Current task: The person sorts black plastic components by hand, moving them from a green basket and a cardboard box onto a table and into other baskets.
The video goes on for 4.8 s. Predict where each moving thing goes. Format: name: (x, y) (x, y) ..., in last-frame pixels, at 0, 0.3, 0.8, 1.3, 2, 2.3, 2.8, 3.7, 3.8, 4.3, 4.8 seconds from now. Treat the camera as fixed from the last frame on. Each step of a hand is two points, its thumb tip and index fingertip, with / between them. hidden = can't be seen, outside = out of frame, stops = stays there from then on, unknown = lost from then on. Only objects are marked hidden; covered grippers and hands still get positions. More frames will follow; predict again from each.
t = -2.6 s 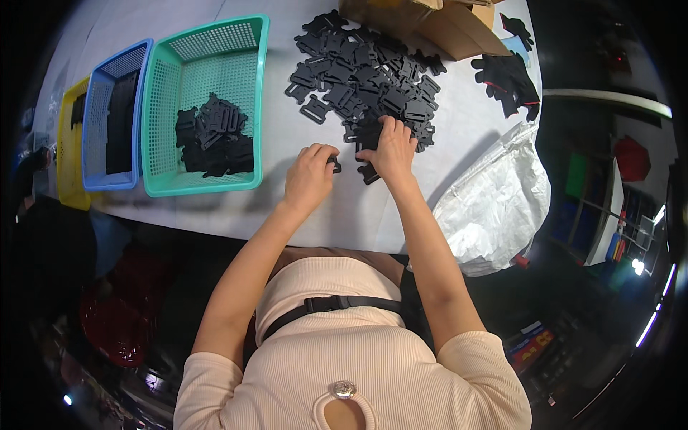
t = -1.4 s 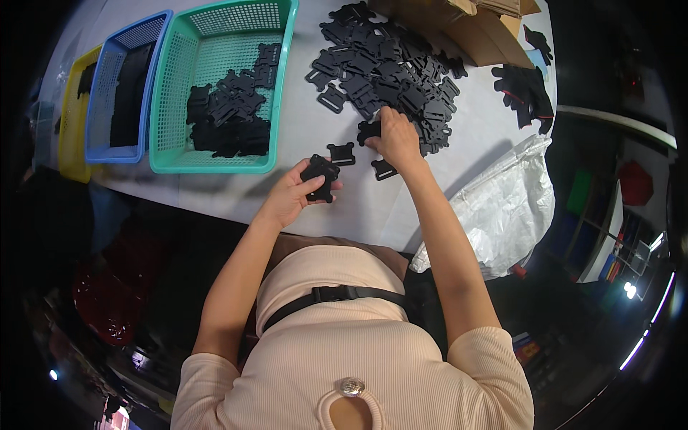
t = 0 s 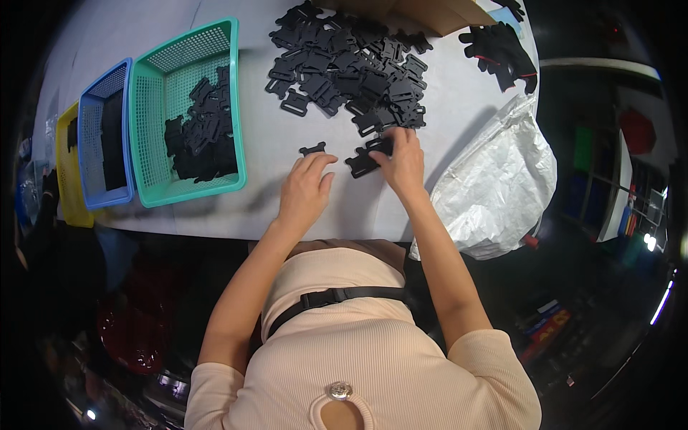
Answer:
black plastic buckle: (313, 150) (313, 150) (313, 150) (313, 150) (313, 150) (313, 150) (313, 150) (313, 150) (318, 153) (316, 171) (185, 153)
stack of black plastic buckles: (361, 162) (369, 160) (358, 156) (359, 163) (189, 162) (193, 160) hidden hidden hidden hidden hidden
stack of black plastic buckles: (381, 146) (385, 145) (380, 146) (376, 154) (297, 110) (201, 152) hidden hidden hidden hidden hidden
stack of black plastic buckles: hidden hidden hidden hidden hidden hidden hidden (361, 135) (363, 141) (316, 106) (201, 149)
left hand: (328, 177)/(331, 159) (365, 170)/(359, 147) (358, 172)/(353, 159) (360, 177)/(352, 167) (197, 160)/(181, 159) (193, 165)/(184, 154) (314, 92)/(313, 78) (308, 127)/(296, 121) (316, 156)/(308, 146) (312, 177)/(303, 165) (191, 159)/(182, 148)
right hand: (374, 155)/(388, 136) (383, 153)/(401, 142) (386, 150)/(395, 141) (380, 154)/(382, 137) (295, 123)/(312, 105) (214, 146)/(212, 130) (339, 112)/(349, 107) (364, 137)/(379, 125) (367, 142)/(381, 130) (321, 110)/(338, 91) (213, 159)/(204, 134)

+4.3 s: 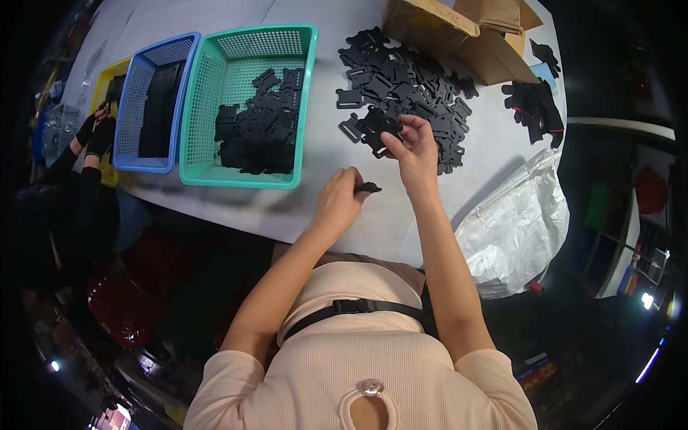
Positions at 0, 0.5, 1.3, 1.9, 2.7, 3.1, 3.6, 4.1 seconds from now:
black plastic buckle: (368, 188) (248, 140) hidden hidden hidden hidden hidden hidden
stack of black plastic buckles: (378, 129) (262, 141) hidden hidden hidden hidden hidden hidden
stack of black plastic buckles: hidden hidden (397, 151) (391, 152) (386, 164) (373, 176) (339, 185) (231, 146)
stack of black plastic buckles: hidden hidden hidden hidden hidden (413, 134) (408, 133) (251, 142)
left hand: (357, 193)/(351, 180) (247, 147)/(241, 134) (368, 144)/(369, 128) (379, 158)/(374, 140) (389, 166)/(385, 159) (371, 173)/(373, 167) (331, 185)/(337, 167) (225, 149)/(220, 135)
right hand: (383, 134)/(400, 120) (270, 153)/(268, 127) (398, 156)/(414, 138) (389, 161)/(403, 149) (387, 178)/(394, 152) (406, 145)/(422, 130) (404, 145)/(418, 131) (250, 148)/(256, 135)

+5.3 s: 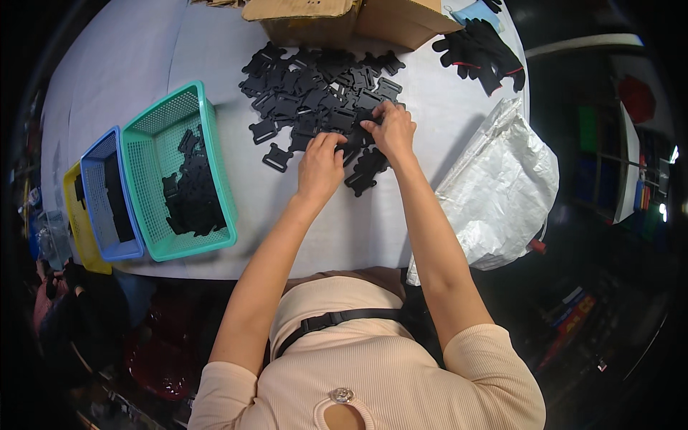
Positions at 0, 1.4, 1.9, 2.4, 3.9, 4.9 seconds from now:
stack of black plastic buckles: (342, 145) (283, 231) (165, 213) (171, 203) hidden hidden
stack of black plastic buckles: (372, 116) (375, 102) (203, 175) hidden hidden hidden
stack of black plastic buckles: hidden hidden hidden hidden (396, 152) (371, 143)
black plastic buckle: hidden hidden hidden hidden (362, 175) (370, 189)
left hand: (340, 154)/(342, 142) (271, 218)/(278, 205) (160, 207)/(160, 195) (170, 204)/(162, 192) (358, 170)/(355, 151) (365, 195)/(359, 182)
right hand: (366, 125)/(379, 115) (396, 123)/(385, 110) (216, 180)/(212, 161) (266, 149)/(254, 136) (392, 166)/(398, 144) (357, 150)/(363, 140)

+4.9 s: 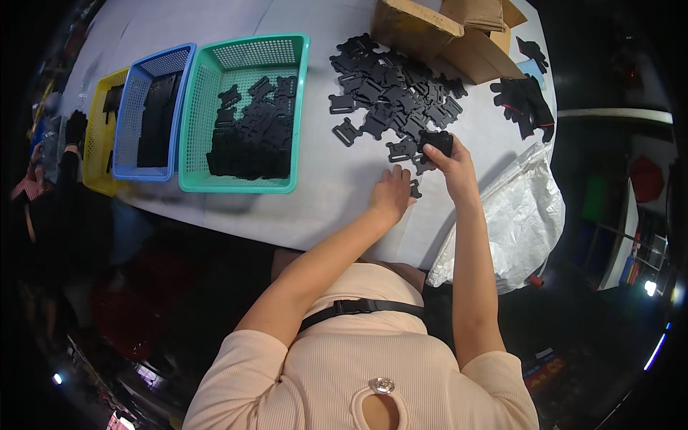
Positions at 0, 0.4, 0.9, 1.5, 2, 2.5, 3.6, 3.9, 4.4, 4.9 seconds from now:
stack of black plastic buckles: (436, 144) (408, 111) (256, 125) hidden hidden hidden hidden hidden hidden hidden
black plastic buckle: (413, 189) (357, 159) (242, 123) hidden hidden hidden hidden hidden hidden hidden
stack of black plastic buckles: hidden hidden (403, 149) (395, 156) (385, 159) (374, 161) (230, 149) hidden hidden hidden
stack of black plastic buckles: hidden hidden (426, 161) (422, 173) (411, 143) (408, 142) (246, 149) hidden hidden hidden
stack of black plastic buckles: hidden hidden hidden (347, 132) (347, 132) (347, 132) (347, 132) (350, 134) (341, 139) (351, 150)
stack of black plastic buckles: hidden hidden hidden hidden hidden hidden hidden (373, 115) (382, 128) (400, 101)
left hand: (406, 194)/(404, 180) (355, 165)/(350, 156) (256, 129)/(247, 110) (392, 166)/(390, 150) (376, 151)/(379, 149) (372, 161)/(370, 152) (228, 153)/(223, 138) (336, 137)/(333, 119) (354, 145)/(342, 133) (350, 143)/(354, 141)
right hand: (426, 146)/(429, 141) (387, 118)/(394, 108) (275, 136)/(272, 119) (420, 176)/(428, 164) (410, 133)/(421, 124) (404, 152)/(419, 138) (251, 151)/(248, 137) (362, 121)/(370, 103) (378, 139)/(388, 127) (387, 107)/(405, 98)

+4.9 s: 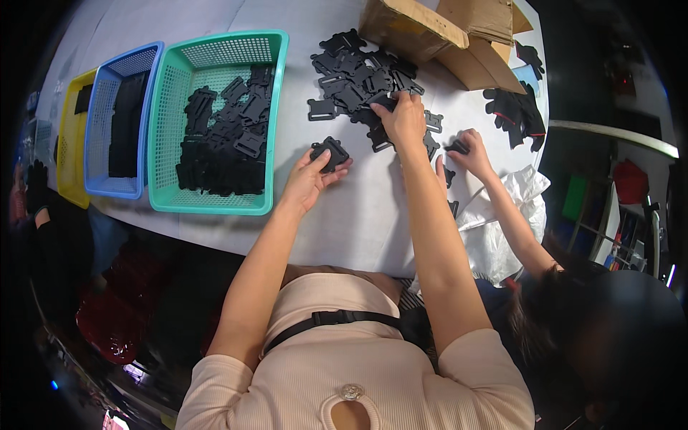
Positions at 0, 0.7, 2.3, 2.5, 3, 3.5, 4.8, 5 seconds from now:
stack of black plastic buckles: hidden hidden (313, 113) (312, 115) (329, 139) (310, 151) (337, 161) (313, 156)
stack of black plastic buckles: hidden hidden (345, 106) (349, 108) (343, 104) (347, 130) (357, 73) (360, 71)
left hand: (327, 152)/(332, 148) (326, 161)/(336, 154) (327, 124)/(319, 104) (316, 115)/(311, 111) (311, 131)/(316, 125) (309, 147)/(305, 139) (321, 149)/(333, 143) (295, 154)/(301, 138)
right hand: (369, 112)/(389, 101) (373, 111)/(380, 107) (353, 111)/(363, 97) (357, 125)/(368, 108) (341, 119)/(346, 102) (351, 143)/(356, 121) (349, 84)/(367, 67) (339, 81)/(353, 70)

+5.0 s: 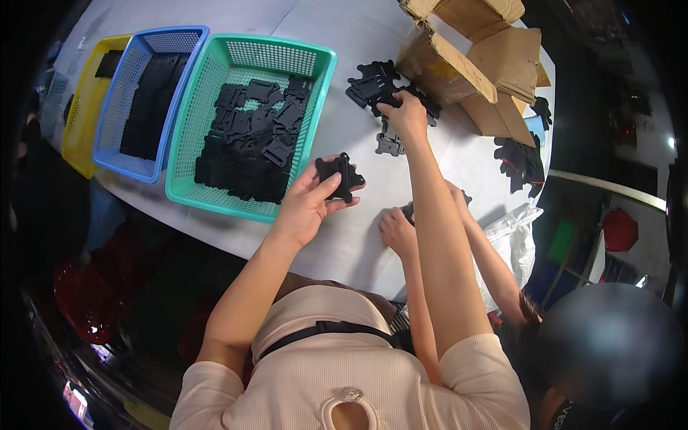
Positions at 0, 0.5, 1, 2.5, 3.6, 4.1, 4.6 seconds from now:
stack of black plastic buckles: (339, 177) (220, 155) hidden hidden hidden hidden hidden
stack of black plastic buckles: (387, 102) (268, 137) hidden hidden hidden hidden hidden
stack of black plastic buckles: hidden hidden hidden (331, 155) (223, 138) hidden hidden
stack of black plastic buckles: hidden hidden (361, 87) (363, 84) (273, 134) hidden hidden
stack of black plastic buckles: hidden hidden hidden hidden hidden (363, 147) (340, 161)
stack of black plastic buckles: hidden hidden hidden hidden hidden (377, 132) (343, 140)
left hand: (324, 173)/(329, 158) (219, 158)/(215, 141) (364, 158)/(368, 146) (335, 157)/(335, 149) (220, 145)/(215, 128) (346, 174)/(349, 155) (340, 174)/(333, 153)
right hand: (366, 107)/(380, 99) (270, 141)/(282, 122) (359, 103)/(366, 81) (360, 92)/(377, 73) (273, 133)/(289, 116) (377, 138)/(387, 119) (354, 144)/(351, 126)

